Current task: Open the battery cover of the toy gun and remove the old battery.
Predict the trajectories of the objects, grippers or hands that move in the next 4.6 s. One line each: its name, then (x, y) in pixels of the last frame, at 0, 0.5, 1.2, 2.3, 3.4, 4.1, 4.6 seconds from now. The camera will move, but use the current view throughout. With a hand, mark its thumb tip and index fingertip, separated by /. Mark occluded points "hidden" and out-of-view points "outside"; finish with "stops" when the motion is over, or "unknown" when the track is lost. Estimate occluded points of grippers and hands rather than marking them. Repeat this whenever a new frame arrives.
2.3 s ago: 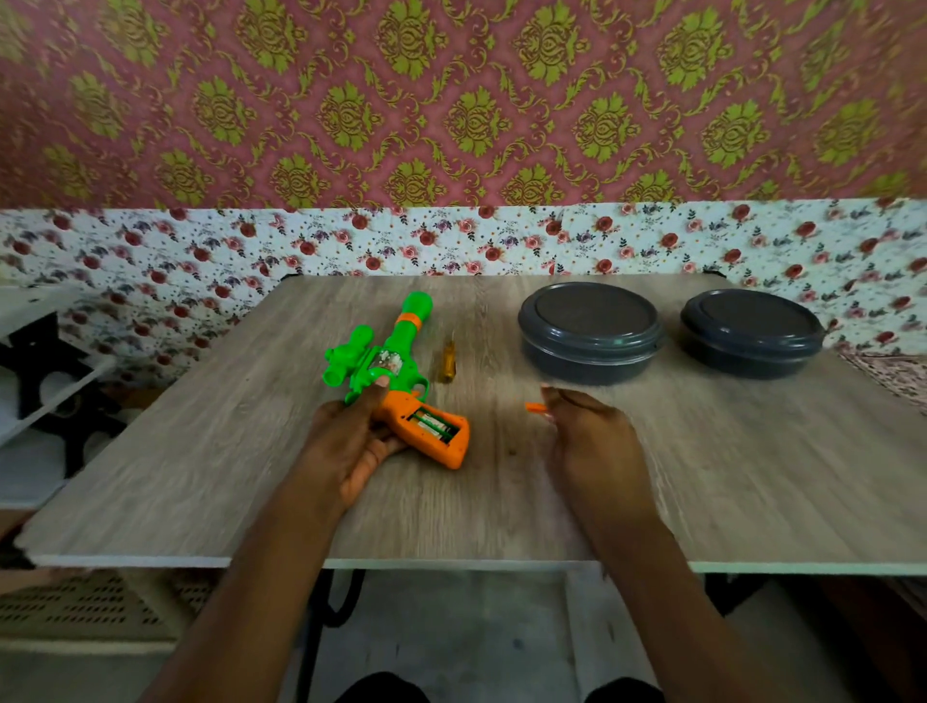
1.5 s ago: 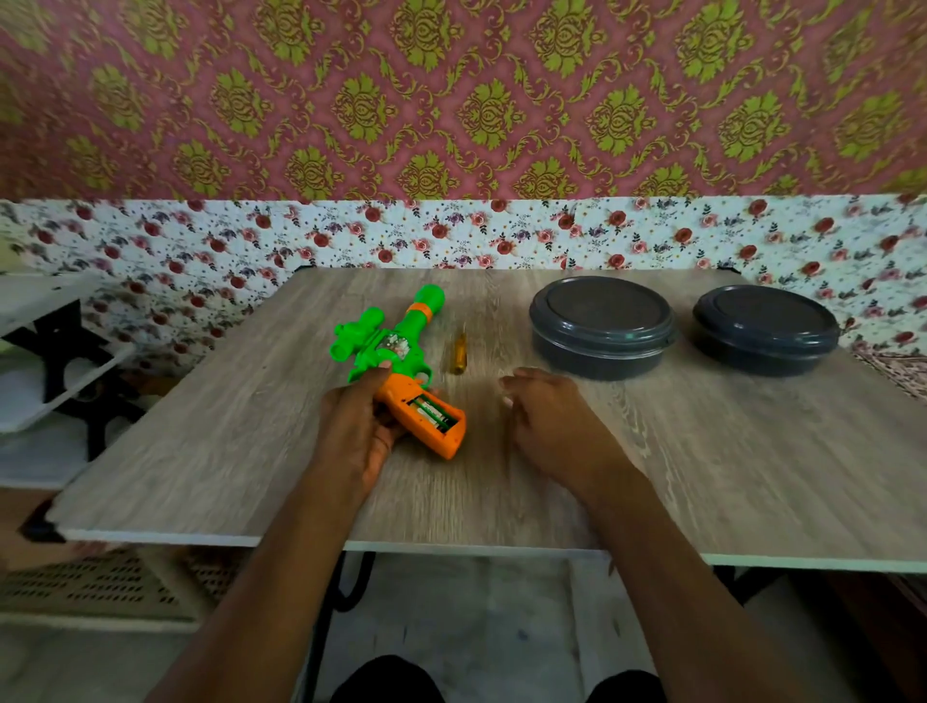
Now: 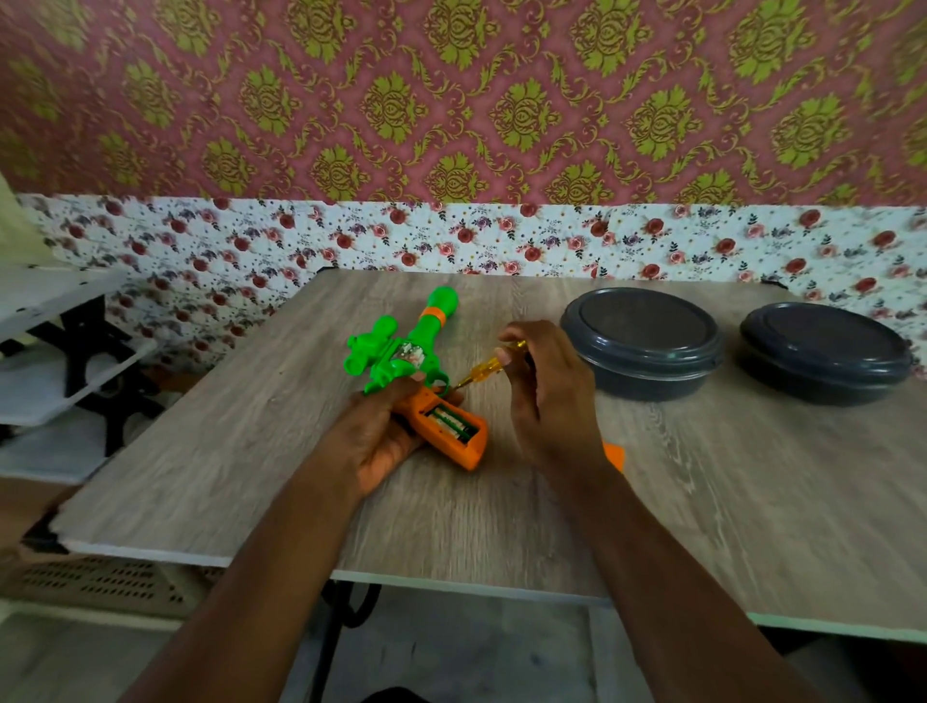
amber-handled screwdriver: (482, 370) (479, 375) (480, 370) (427, 347) (444, 315) (455, 337) (463, 314)
black and gold AA battery: (450, 422) (450, 422) (450, 422) (450, 422) (452, 416) (463, 391) (470, 376)
right hand: (508, 348)/(505, 335) (508, 354)/(497, 353) (496, 348)/(500, 335) (416, 315)/(412, 309) (453, 293)/(439, 285) (461, 351)/(458, 330) (459, 325)/(462, 323)

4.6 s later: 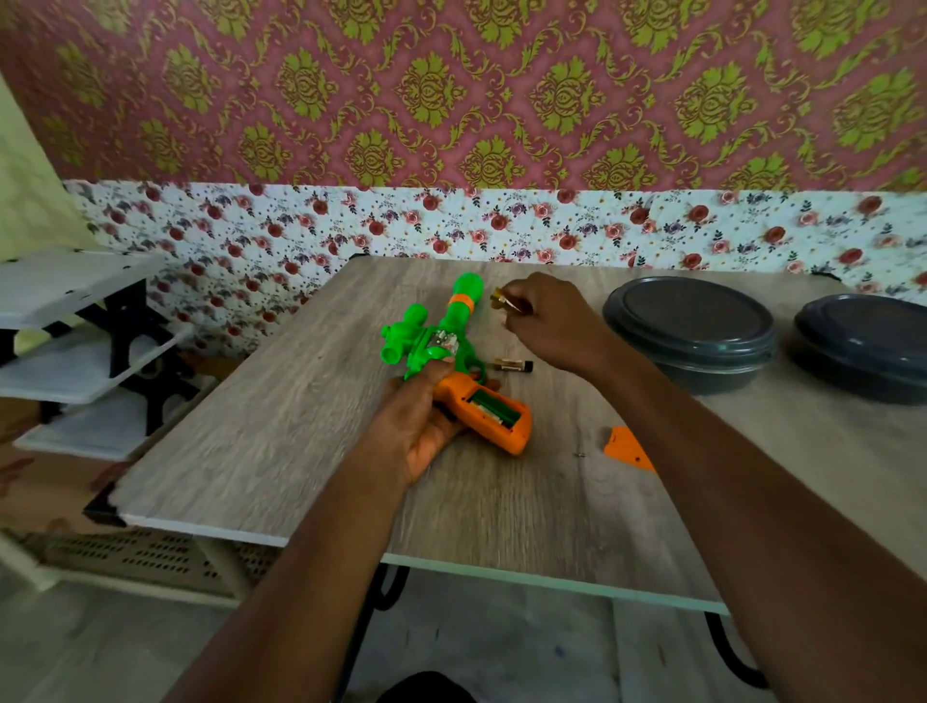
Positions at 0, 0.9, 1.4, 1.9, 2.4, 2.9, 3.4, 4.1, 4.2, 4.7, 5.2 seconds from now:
green and orange toy gun: (446, 354) (446, 354) (446, 354) (444, 354) (446, 354) (446, 349) (423, 343) (394, 343) (397, 342) (403, 339) (492, 323)
amber-handled screwdriver: (505, 302) (524, 353) (545, 370) (577, 375) (522, 344) (544, 341) (505, 324) (453, 340) stops
black and gold AA battery: hidden hidden hidden (495, 404) (505, 417) (528, 374) (512, 395) stops
left hand: (456, 363)/(460, 359) (456, 365)/(462, 362) (456, 364)/(461, 364) (454, 365)/(463, 363) (453, 367)/(464, 360) (454, 357)/(447, 362) (433, 343)/(432, 385) (393, 343)/(401, 374) (394, 342)/(402, 373) (413, 329)/(418, 358) (524, 346)/(483, 315)
right hand: (502, 312)/(503, 311) (510, 341)/(522, 297) (533, 369)/(550, 342) (590, 361)/(616, 344) (504, 364)/(506, 319) (537, 365)/(535, 337) (516, 340)/(504, 327) (455, 351)/(442, 342) (451, 351)/(439, 327) (478, 373)/(470, 375) (488, 399)/(472, 377)

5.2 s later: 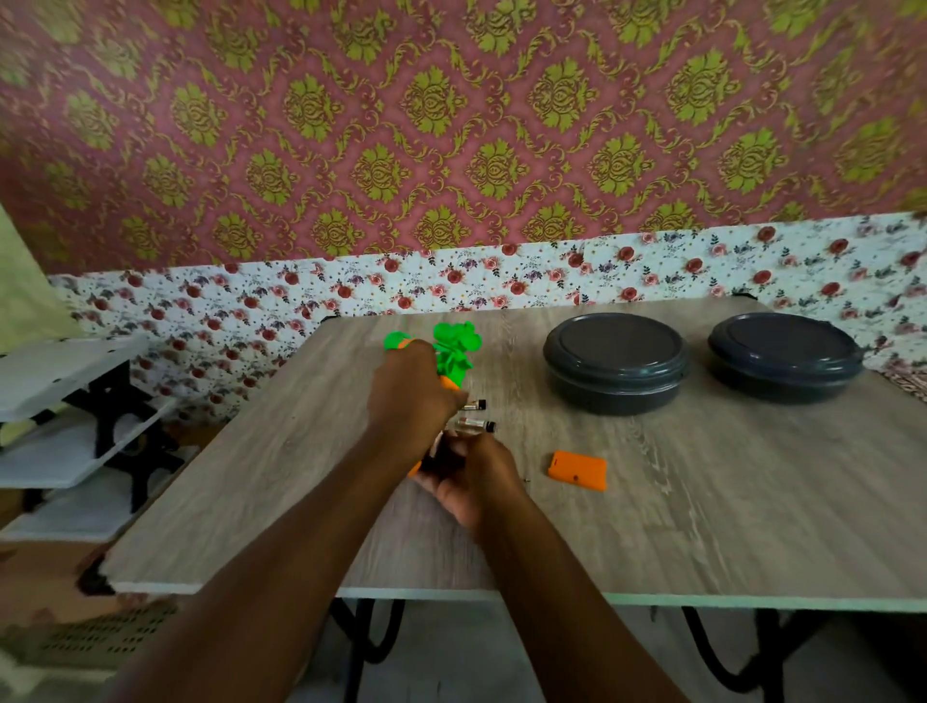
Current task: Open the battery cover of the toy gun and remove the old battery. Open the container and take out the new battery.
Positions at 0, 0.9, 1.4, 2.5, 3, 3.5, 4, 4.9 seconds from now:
green and orange toy gun: (440, 371) (350, 418) stops
clear round plastic container: (616, 390) (616, 390) (616, 390) (562, 351) (555, 358) (552, 363) stops
dark grey round lid: (616, 346) (616, 346) (616, 346) (580, 322) (570, 329) (569, 334) (572, 339) (578, 342)
left hand: (468, 389)/(432, 365) (354, 429)/(352, 470) (358, 430)/(352, 438) (579, 343)/(516, 313) (568, 352)/(515, 316) (570, 369)/(512, 311) (558, 380)/(518, 317) (567, 381)/(525, 315)
right hand: (442, 438)/(427, 420) (469, 432)/(465, 422) (487, 430)/(473, 411) (616, 359)/(622, 329) (608, 365)/(606, 334) (603, 369)/(596, 339) (589, 387)/(595, 347) (593, 390)/(605, 356)

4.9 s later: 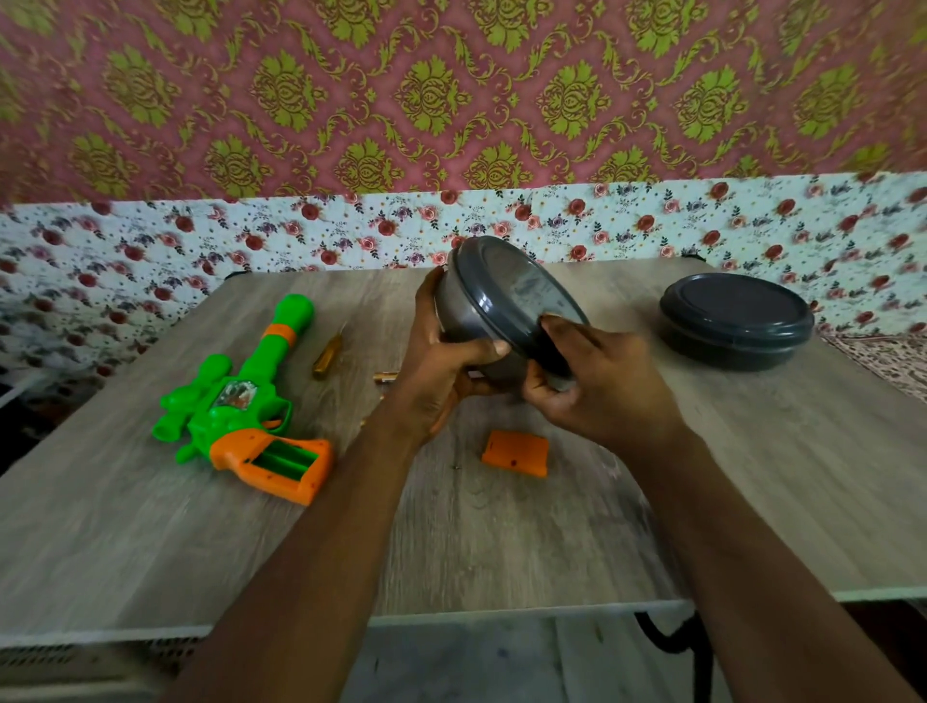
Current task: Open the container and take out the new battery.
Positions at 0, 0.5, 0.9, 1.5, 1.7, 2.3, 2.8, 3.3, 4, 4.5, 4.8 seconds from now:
clear round plastic container: (485, 333) (484, 325) (486, 324) (511, 341) (505, 338) (499, 347) (492, 343) (502, 339) (514, 365) (521, 365) (522, 363)
dark grey round lid: (520, 303) (525, 297) (525, 296) (543, 280) (551, 285) (536, 277) (548, 289) (566, 298) stops
left hand: (506, 350)/(459, 270) (508, 330)/(461, 252) (498, 331)/(457, 257) (488, 335)/(468, 284) (482, 303)/(464, 292) (451, 312)/(452, 308) (433, 298)/(431, 309) (447, 296)/(446, 303) (395, 441)/(391, 359) (423, 382)/(416, 364) (413, 378)/(419, 341)
right hand: (536, 360)/(551, 319) (528, 356)/(549, 320) (526, 348)/(551, 317) (562, 309)/(586, 279) (565, 320)/(588, 285) (558, 287)/(561, 270) (553, 319)/(545, 307) (580, 341)/(572, 337) (589, 339)/(588, 337) (599, 339)/(595, 338) (597, 336)/(597, 335)

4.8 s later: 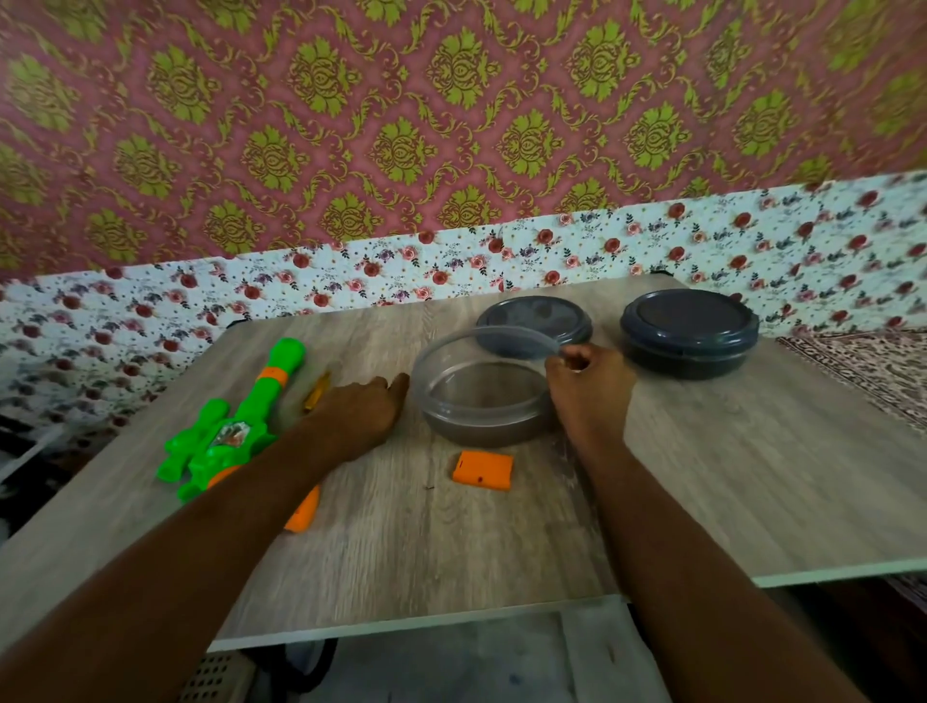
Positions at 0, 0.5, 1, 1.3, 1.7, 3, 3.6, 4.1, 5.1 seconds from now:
clear round plastic container: (488, 387) (494, 389) (478, 396) (469, 395) (452, 398) (446, 396) (449, 396) (447, 418) (451, 425)
dark grey round lid: (535, 323) (535, 323) (535, 323) (535, 323) (535, 323) (521, 324) (511, 311) (442, 356) (448, 368)
left hand: (393, 407)/(398, 373) (468, 376)/(469, 372) (486, 388)/(476, 364) (437, 356)/(430, 334) (380, 381)/(392, 365) (388, 378)/(369, 344) (382, 382)/(383, 370) (356, 345)/(367, 337) (395, 376)/(397, 357)
right hand: (555, 357)/(556, 356) (560, 360)/(557, 357) (538, 362)/(537, 362) (534, 355)/(532, 361) (541, 373)/(543, 348) (513, 366)/(516, 344) (539, 327)/(544, 303) (454, 400)/(468, 353) (490, 363)/(498, 346)

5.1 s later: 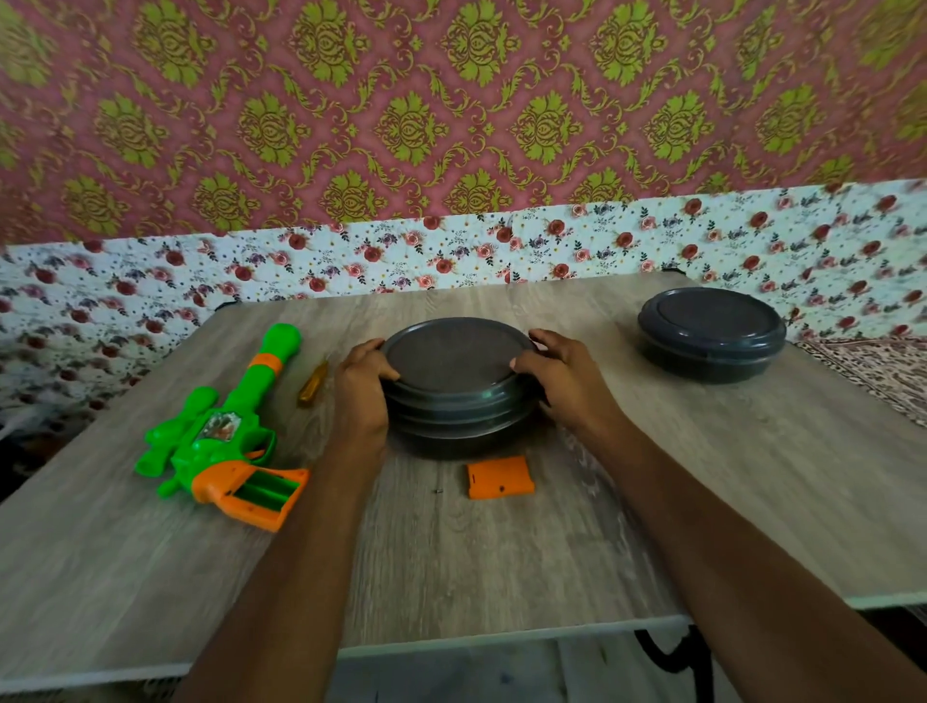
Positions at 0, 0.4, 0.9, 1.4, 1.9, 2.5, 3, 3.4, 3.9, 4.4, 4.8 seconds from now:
clear round plastic container: (461, 423) (476, 409) (481, 405) (481, 403) (481, 397) (481, 402) (485, 403) (500, 428) (506, 439) (497, 380) (485, 375)
dark grey round lid: (458, 361) (475, 347) (481, 337) (481, 339) (480, 326) (479, 333) (485, 334) (501, 360) (507, 364) (496, 327) (485, 326)
left hand: (402, 368)/(402, 347) (430, 371)/(399, 326) (447, 346)/(407, 311) (445, 351)/(407, 319) (480, 348)/(431, 315) (466, 356)/(435, 331) (458, 359)/(435, 326) (439, 374)/(460, 359) (448, 370)/(453, 333) (476, 363)/(431, 315) (482, 364)/(442, 323)
right hand: (507, 358)/(512, 340) (532, 327)/(527, 320) (540, 324)/(539, 316) (532, 316)/(526, 321) (527, 317)/(545, 323) (520, 308)/(535, 323) (538, 303)/(532, 324) (554, 315)/(536, 339) (557, 315)/(534, 335) (553, 336)/(561, 312) (540, 355)/(568, 322)

